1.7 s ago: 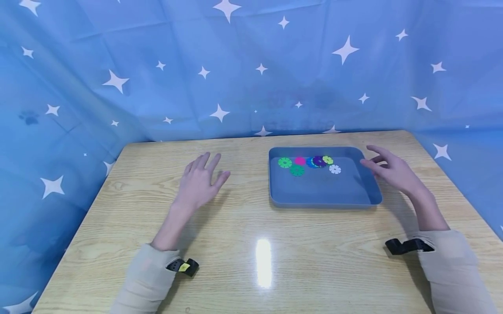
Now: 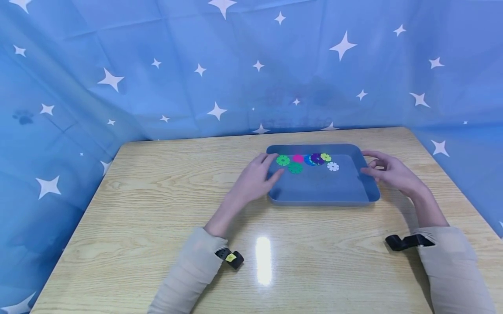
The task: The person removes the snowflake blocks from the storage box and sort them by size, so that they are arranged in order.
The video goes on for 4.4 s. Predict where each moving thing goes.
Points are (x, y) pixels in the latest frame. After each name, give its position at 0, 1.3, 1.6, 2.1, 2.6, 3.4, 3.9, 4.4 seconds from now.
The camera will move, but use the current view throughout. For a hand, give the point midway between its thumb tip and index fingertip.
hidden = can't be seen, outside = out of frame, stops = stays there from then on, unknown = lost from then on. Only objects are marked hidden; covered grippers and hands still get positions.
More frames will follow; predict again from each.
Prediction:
dark green snowflake block: (295, 168) (297, 168) (298, 172) (302, 171) (300, 165) (284, 154) (254, 150) (255, 163)
left hand: (287, 162) (303, 163) (304, 169) (310, 168) (308, 162) (289, 152) (260, 148) (259, 160)

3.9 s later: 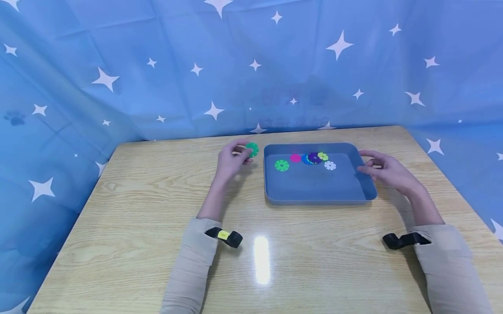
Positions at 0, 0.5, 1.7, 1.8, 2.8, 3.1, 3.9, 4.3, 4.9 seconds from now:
dark green snowflake block: (251, 150) (252, 163) (256, 168) stops
light green snowflake block: (281, 165) (281, 165) (281, 165) (281, 165) (281, 165) (281, 165) (289, 169) (292, 172) (297, 179)
left hand: (257, 147) (256, 160) (258, 163) (259, 162) (286, 160) (292, 164) (300, 167) (301, 169) (304, 180)

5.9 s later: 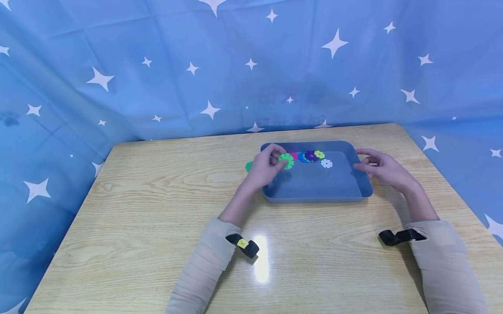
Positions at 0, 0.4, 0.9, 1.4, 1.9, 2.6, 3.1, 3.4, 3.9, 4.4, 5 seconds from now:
light green snowflake block: (286, 161) (269, 158) (246, 156) (236, 162) (236, 166) stops
left hand: (293, 158) (276, 153) (252, 153) (242, 160) (241, 165) (243, 164) (252, 157) (264, 153) (289, 161) (304, 165) (316, 162)

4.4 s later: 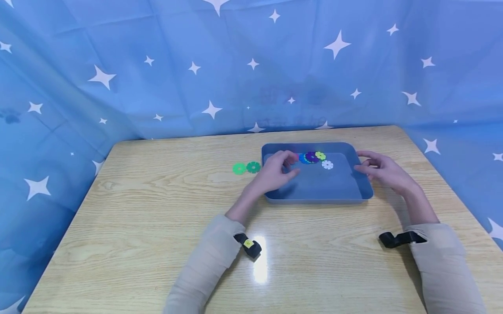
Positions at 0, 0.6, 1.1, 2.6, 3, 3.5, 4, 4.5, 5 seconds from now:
purple snowflake block: (312, 157) (312, 157) (313, 158) (306, 164) (299, 160) (279, 157) (246, 156) (225, 162) (223, 167)
left hand: (305, 166) (317, 164) (320, 162) (315, 160) (306, 157) (283, 154) (250, 153) (229, 159) (226, 165)

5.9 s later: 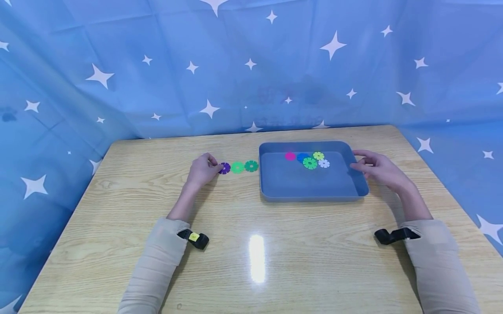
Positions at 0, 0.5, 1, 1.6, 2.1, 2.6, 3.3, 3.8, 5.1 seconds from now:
light green snowflake block: (310, 163) (310, 163) (310, 163) (310, 163) (310, 163) (310, 163) (309, 165) (308, 165) (260, 155)
left hand: (225, 166) (225, 160) (247, 154) (284, 156) (307, 161) (319, 160) (319, 164) (318, 162) (268, 151)

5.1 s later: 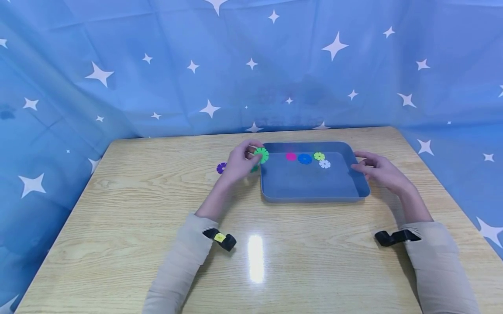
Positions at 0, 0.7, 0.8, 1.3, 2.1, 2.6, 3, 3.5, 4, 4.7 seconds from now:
light green snowflake block: (261, 155) (220, 160) (215, 161) (208, 166) (210, 169) stops
left hand: (268, 152) (225, 156) (221, 157) (214, 163) (215, 162) (238, 157) (266, 157) (292, 158) (310, 161) (316, 157)

